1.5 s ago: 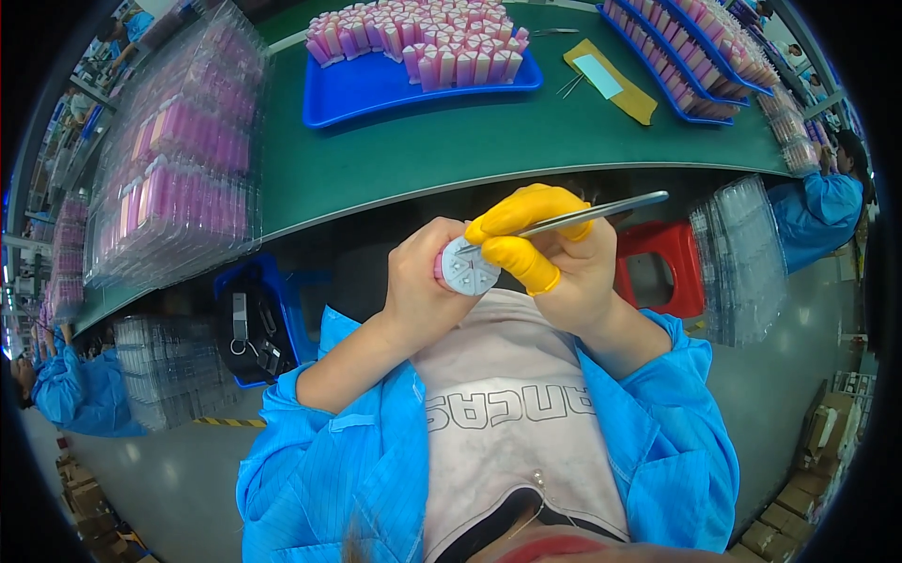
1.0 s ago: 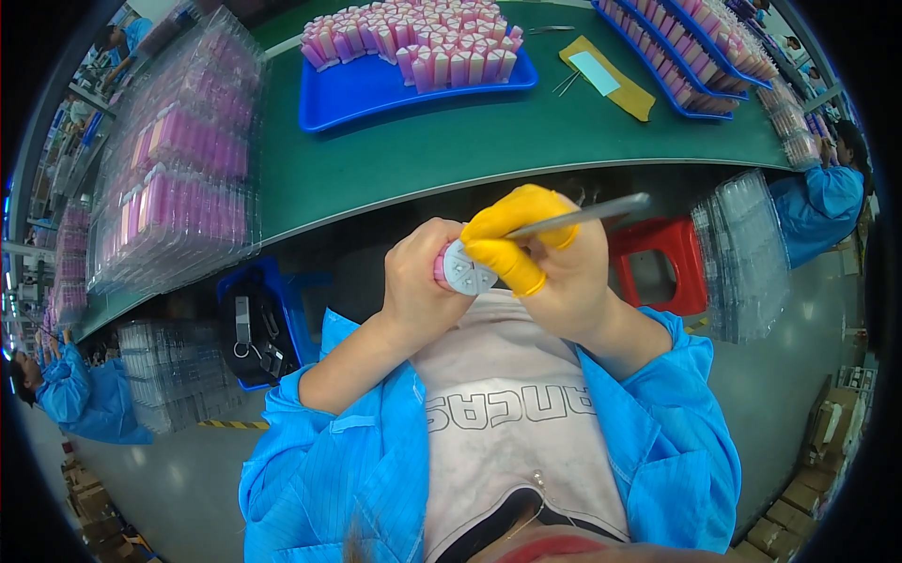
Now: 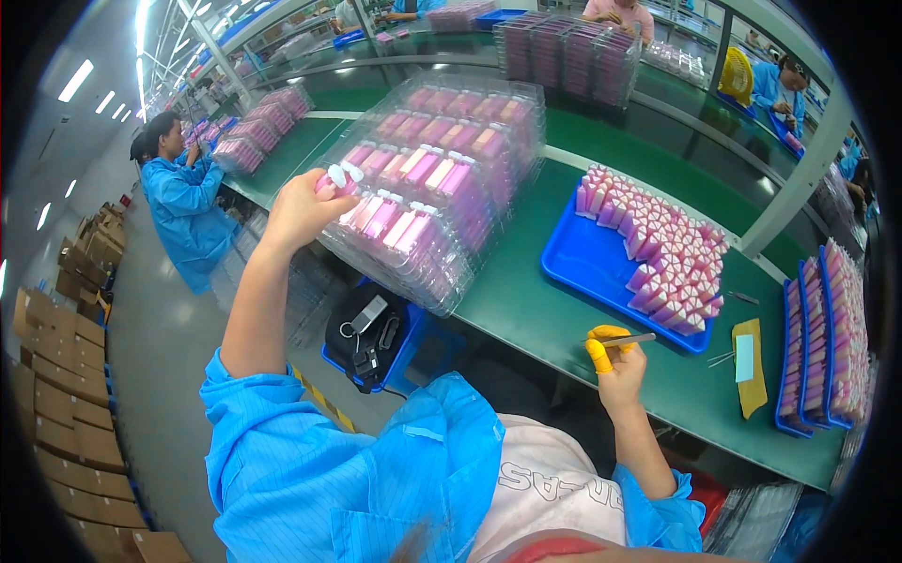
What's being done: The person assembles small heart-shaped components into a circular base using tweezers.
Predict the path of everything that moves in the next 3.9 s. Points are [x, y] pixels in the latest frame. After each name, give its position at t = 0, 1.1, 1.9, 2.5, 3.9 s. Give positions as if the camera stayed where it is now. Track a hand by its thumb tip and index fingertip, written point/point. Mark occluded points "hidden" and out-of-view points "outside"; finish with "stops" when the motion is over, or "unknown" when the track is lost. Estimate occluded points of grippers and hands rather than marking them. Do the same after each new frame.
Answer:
metal tweezers: [622, 341] [630, 331] [609, 372] [628, 379] [624, 363]
pink segmented cylinder with pale blue round base: [340, 182] [387, 150] [403, 154] stops
pink segmented cylinder with pale blue round base: hidden hidden [646, 283] [639, 278] [584, 264]
left hand: [348, 198]/[330, 188] [395, 143]/[375, 138] [624, 316]/[639, 274] [643, 299]/[649, 276] [574, 280]/[585, 263]
right hand: [591, 346]/[596, 334] [599, 337]/[606, 326] [583, 372]/[593, 358] [601, 378]/[610, 367] [600, 364]/[606, 357]

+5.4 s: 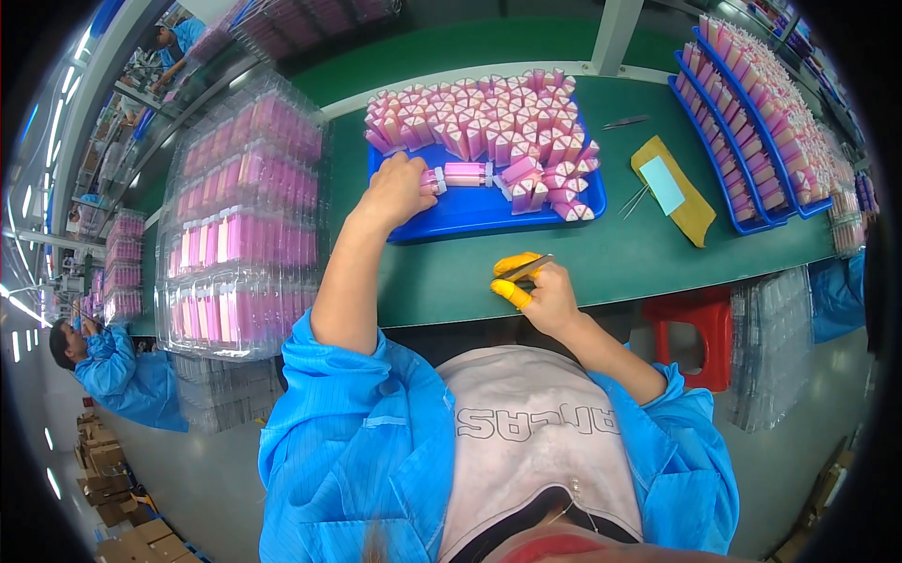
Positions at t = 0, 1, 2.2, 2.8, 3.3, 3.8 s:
metal tweezers: [523, 269] [580, 266] [537, 285] [532, 284] [534, 282] [537, 276]
pink segmented cylinder with pale blue round base: [427, 182] [474, 309] [462, 318] [465, 318] [469, 318] [474, 315]
left hand: [428, 203]/[419, 177] [500, 327]/[486, 292] [490, 319]/[468, 293] [496, 335]/[483, 299] [496, 328]/[486, 295] [499, 324]/[489, 291]
right hand: [495, 290]/[500, 274] [522, 273]/[528, 246] [465, 327]/[467, 295] [473, 329]/[471, 290] [475, 329]/[473, 291] [481, 322]/[478, 289]

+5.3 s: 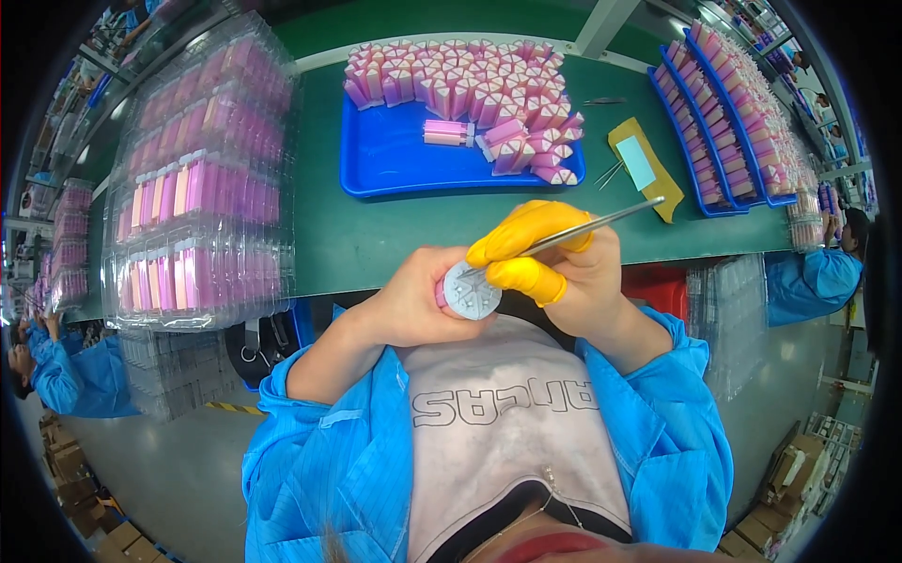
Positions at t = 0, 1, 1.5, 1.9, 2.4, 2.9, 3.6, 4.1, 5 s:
metal tweezers: [567, 235] [564, 225] [563, 220] [558, 216] [559, 214] [550, 226] [549, 209] [552, 217] [561, 214]
pink segmented cylinder with pale blue round base: [468, 290] [468, 284] [464, 271] [464, 269] [464, 266] [461, 267] [461, 267] [464, 271] [468, 288]
left hand: [493, 325]/[504, 282] [483, 311]/[500, 269] [494, 297]/[494, 257] [493, 294]/[497, 256] [494, 290]/[495, 254] [490, 303]/[498, 265] [483, 317]/[491, 285] [477, 327]/[485, 299] [476, 343]/[479, 318]
right hand: [496, 282]/[491, 251] [487, 275]/[485, 243] [502, 271]/[496, 238] [503, 268]/[499, 231] [505, 262]/[499, 231] [490, 269]/[484, 244] [495, 258]/[487, 230] [498, 263]/[489, 244] [511, 270]/[501, 240]

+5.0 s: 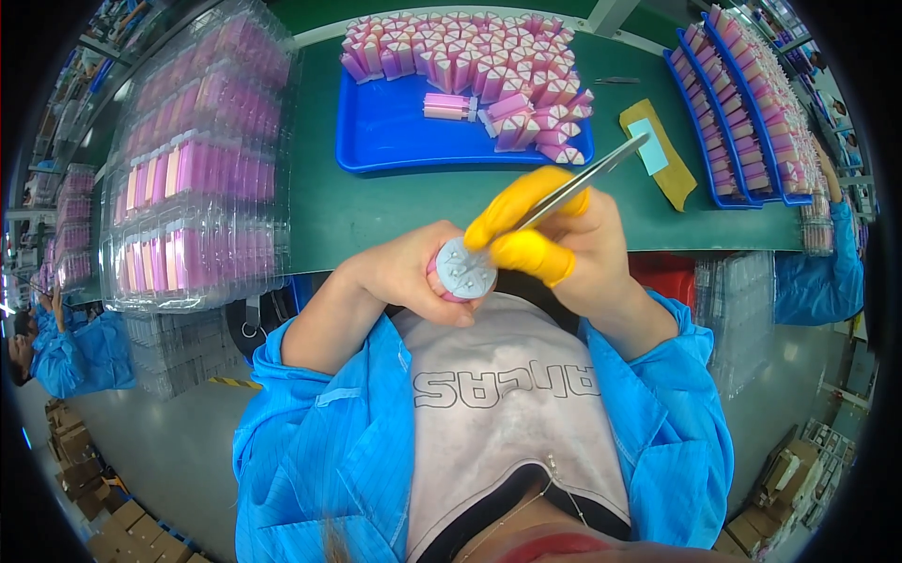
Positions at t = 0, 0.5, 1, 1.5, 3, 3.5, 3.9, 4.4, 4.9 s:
metal tweezers: [560, 196] [559, 201] [561, 193] [601, 206] [602, 184] [595, 182] [580, 183] [503, 195] [527, 179]
pink segmented cylinder with pale blue round base: [462, 270] [466, 272] [469, 277] [467, 230] [470, 224] [470, 222] [469, 221] [473, 251] [477, 279]
left hand: [468, 329]/[473, 302] [469, 324]/[474, 298] [467, 329]/[492, 294] [493, 234]/[474, 210] [491, 212]/[476, 195] [490, 212]/[477, 192] [489, 207]/[478, 190] [510, 224]/[498, 179] [500, 321]/[524, 253]
right hand: [502, 255]/[493, 222] [500, 251]/[490, 224] [505, 238]/[496, 228] [526, 235]/[534, 186] [524, 213]/[527, 173] [518, 212]/[520, 172] [509, 201]/[510, 174] [431, 215]/[441, 183] [465, 237]/[460, 203]

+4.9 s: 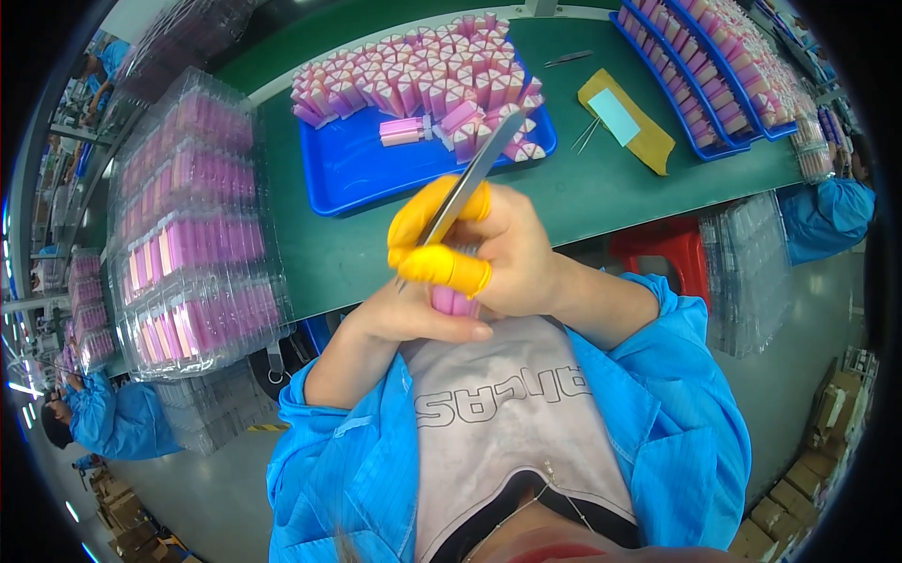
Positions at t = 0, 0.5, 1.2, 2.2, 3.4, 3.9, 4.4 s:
metal tweezers: [459, 197] [529, 187] [514, 179] [512, 192] [525, 189] [533, 184] [539, 171]
pink segmented cylinder with pale blue round base: [454, 297] [439, 249] stops
left hand: [483, 332]/[496, 261] [483, 261]/[448, 228] [467, 260]/[449, 225] [474, 265]/[463, 232] [471, 264]/[456, 235] [467, 238]/[439, 216] [468, 238]/[443, 218]
right hand: [411, 268]/[401, 237] [458, 243]/[453, 199] [453, 239]/[447, 209] [445, 248]/[437, 222] [450, 240]/[444, 208] [462, 230]/[453, 186] [466, 221]/[460, 187]

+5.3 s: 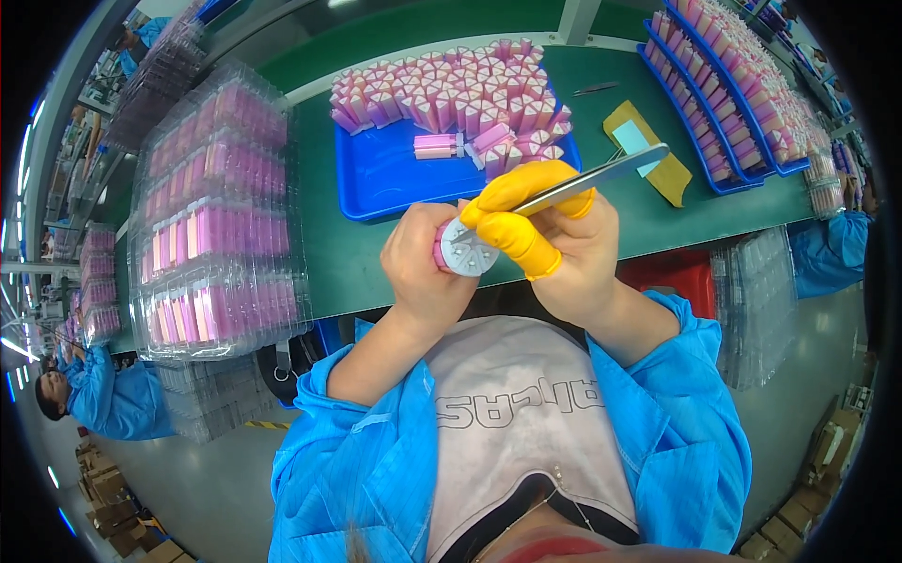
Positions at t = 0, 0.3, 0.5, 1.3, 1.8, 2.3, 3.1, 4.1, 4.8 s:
metal tweezers: [564, 190] [565, 186] [559, 197] [506, 208] [567, 203] [557, 192] [521, 197] [516, 158] [534, 170]
pink segmented cylinder with pale blue round base: [465, 248] [466, 247] [462, 246] [475, 287] [473, 255] [474, 252] [466, 256] [127, 307] hidden
left hand: [484, 228]/[461, 219] [492, 233]/[469, 218] [493, 228]/[470, 213] [517, 311]/[515, 239] [496, 271]/[481, 234] [484, 263]/[477, 223] [493, 256]/[480, 228] [144, 301]/[133, 301] [167, 242]/[143, 243]
right hand: [489, 241]/[488, 197] [489, 232]/[489, 198] [483, 234]/[484, 194] [445, 254]/[448, 222] [498, 250]/[495, 205] [501, 244]/[494, 201] [462, 246]/[465, 221] [483, 181]/[482, 162] [502, 191]/[503, 174]

